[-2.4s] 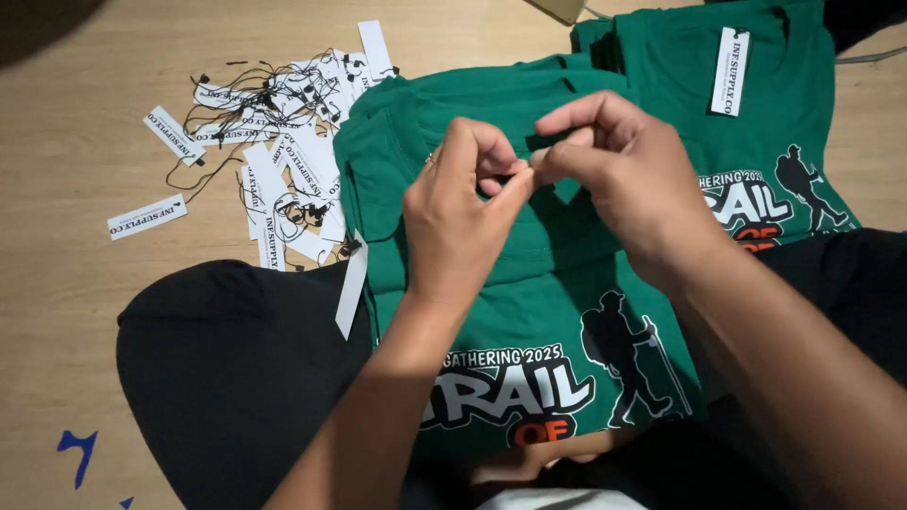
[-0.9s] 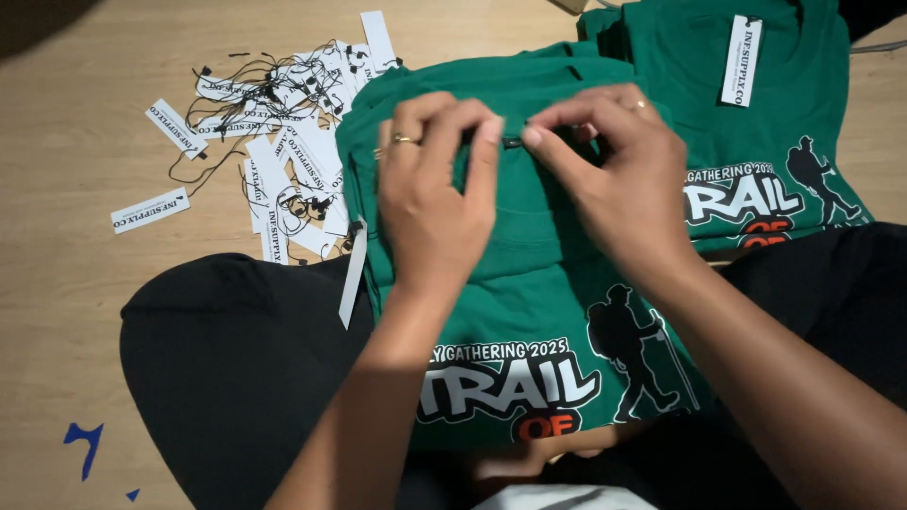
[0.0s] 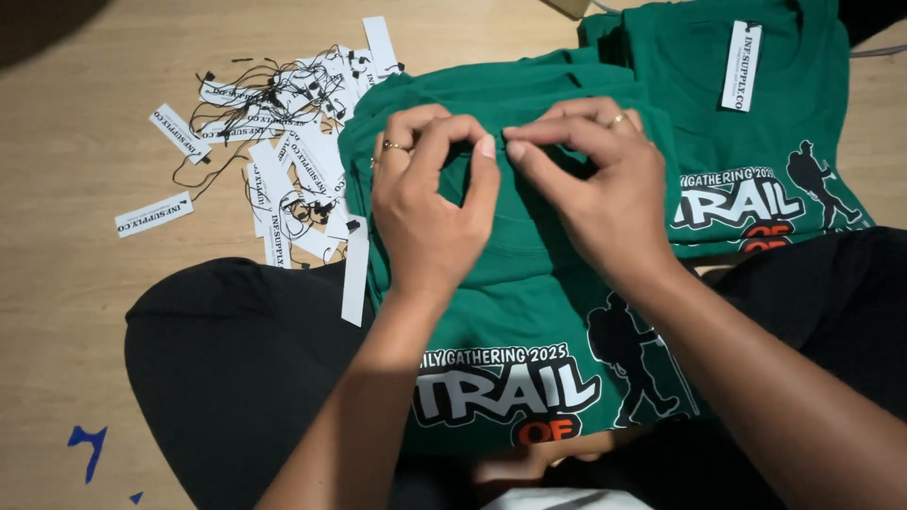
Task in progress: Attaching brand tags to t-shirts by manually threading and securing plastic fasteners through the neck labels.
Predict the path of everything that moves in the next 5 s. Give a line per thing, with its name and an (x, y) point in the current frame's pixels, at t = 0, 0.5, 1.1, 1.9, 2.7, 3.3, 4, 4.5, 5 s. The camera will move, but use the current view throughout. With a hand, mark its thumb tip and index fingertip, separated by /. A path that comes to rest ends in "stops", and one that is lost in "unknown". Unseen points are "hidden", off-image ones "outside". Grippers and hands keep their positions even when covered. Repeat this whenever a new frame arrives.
left hand: (481, 140)/(481, 143) (493, 144)/(496, 139) (494, 144)/(498, 140) (495, 145)/(500, 147) (477, 145)/(476, 146) (494, 154)/(490, 151) (502, 159)/(498, 165) (503, 152)/(507, 142) (501, 152)/(508, 141)
right hand: (513, 148)/(513, 135) (518, 151)/(520, 139) (516, 154)/(521, 141) stops

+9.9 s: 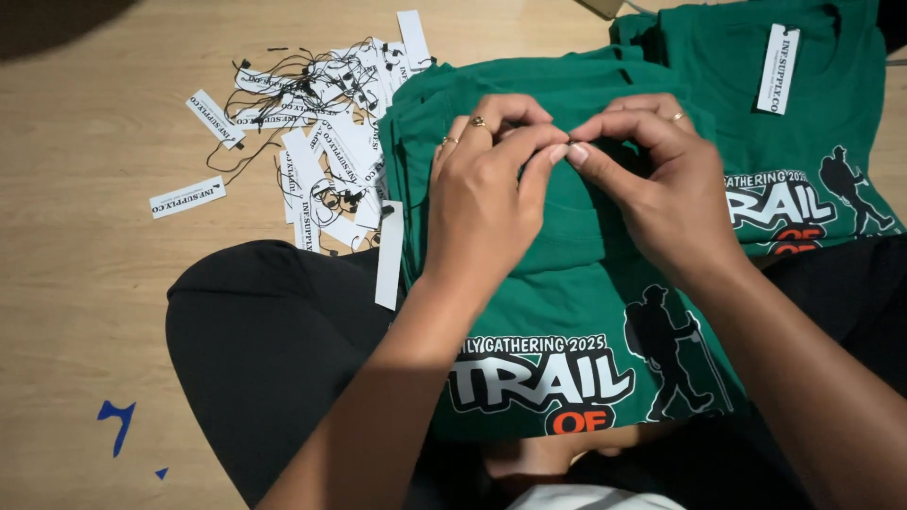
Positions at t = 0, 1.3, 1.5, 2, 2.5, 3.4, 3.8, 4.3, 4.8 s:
white brand tag with black string: (388, 255) (391, 255) (391, 255) (393, 255) (394, 259) (562, 269) (583, 217) (584, 223) (548, 170)
left hand: (558, 147)/(562, 140) (564, 142)/(565, 140) (561, 148)/(553, 148) (569, 142)/(579, 134) (558, 150)/(562, 143) (608, 148)/(581, 175) (583, 181)/(575, 157) (576, 158)/(575, 163) (568, 151)/(556, 155)
right hand: (572, 150)/(579, 135) (582, 144)/(586, 143) (583, 140)/(582, 139) (589, 137)/(595, 137) (619, 120)/(621, 125) (746, 85)/(750, 108) (660, 144)/(664, 148) (608, 184)/(616, 161) (597, 184)/(602, 172)

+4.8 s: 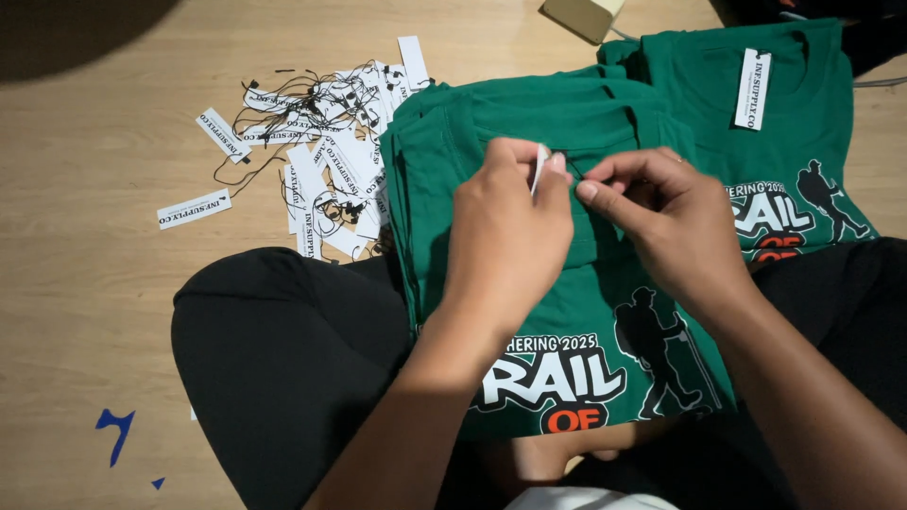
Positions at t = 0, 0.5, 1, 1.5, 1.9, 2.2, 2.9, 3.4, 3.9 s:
white brand tag with black string: (539, 177) (581, 215) (564, 208) (562, 225) (557, 224) (553, 218) (547, 215) stops
left hand: (555, 158)/(546, 163) (580, 176)/(545, 154) (568, 156)/(544, 142) (599, 228)/(585, 209) (600, 234)/(580, 214) (592, 225)/(577, 218) (593, 217)/(581, 213) (598, 221)/(602, 184) (610, 244)/(593, 211)
right hand: (584, 190)/(588, 180) (607, 174)/(612, 179) (600, 202)/(595, 191) (632, 220)/(632, 197) (639, 232)/(647, 207) (646, 212)/(639, 211) (615, 258)/(598, 222) (611, 261)/(601, 225) (618, 252)/(601, 228)

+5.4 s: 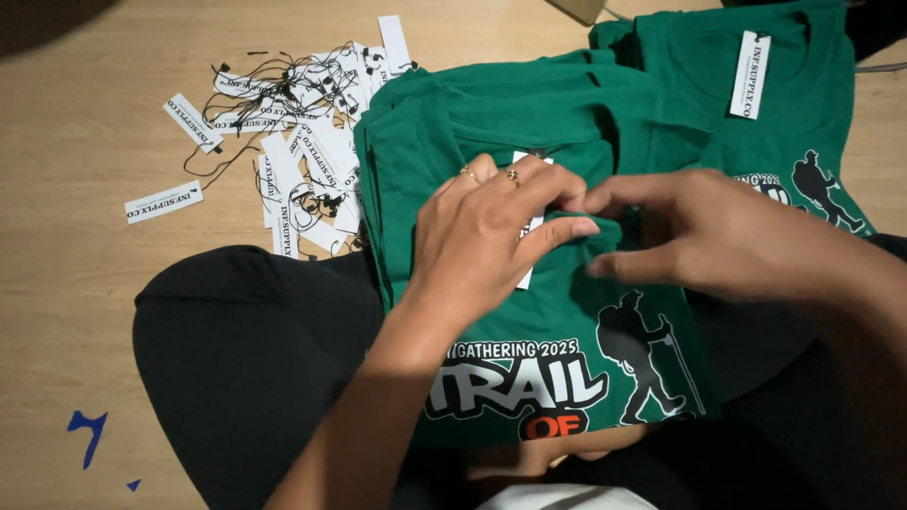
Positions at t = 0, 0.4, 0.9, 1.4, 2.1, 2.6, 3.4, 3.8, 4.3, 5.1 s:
white brand tag with black string: (529, 222) (537, 224) (537, 218) (537, 235) (546, 229) (557, 226) (522, 233) (522, 232) (526, 227) (527, 227)
left hand: (596, 227)/(565, 206) (562, 202)/(568, 174) (556, 186)/(541, 154) (543, 168)/(539, 162) (539, 161)/(524, 155) (541, 159)/(527, 157) (563, 190)/(557, 164) (515, 183)/(552, 162) (539, 200)/(547, 148) (541, 201)/(549, 155)
right hand: (591, 269)/(569, 239) (573, 250)/(587, 196) (572, 218)/(585, 177) (559, 233)/(566, 222) (572, 248)/(578, 201) (574, 233)/(568, 185) (552, 236)/(549, 218) (531, 262)/(554, 275) (544, 260)/(554, 273) (549, 282)/(563, 292)

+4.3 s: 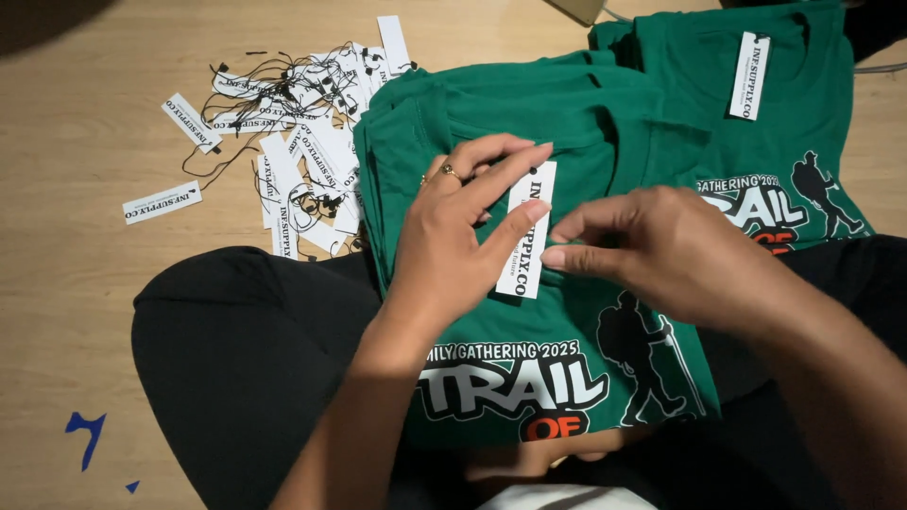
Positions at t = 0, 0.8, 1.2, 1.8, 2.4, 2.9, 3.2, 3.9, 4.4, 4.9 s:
green printed t-shirt: (544, 278) (543, 278) (544, 276) (540, 264) (537, 255) (537, 256) (539, 257) (539, 259) (538, 259) (538, 269)
left hand: (539, 203)/(546, 151) (541, 203)/(548, 157) (545, 209)/(548, 147) (530, 117)/(525, 102) (513, 110)/(504, 97) (493, 103)/(490, 110) (504, 107)/(496, 113) (517, 112)/(495, 115) (510, 115)/(517, 107) (531, 121)/(520, 122)
right hand: (543, 262)/(553, 276) (549, 285)/(562, 294) (612, 224)/(603, 198) (558, 130)/(564, 117) (541, 116)/(554, 99) (538, 123)/(558, 102) (569, 112)/(577, 117) (548, 121)/(579, 121) (552, 128)/(559, 112) (585, 106)/(572, 120)

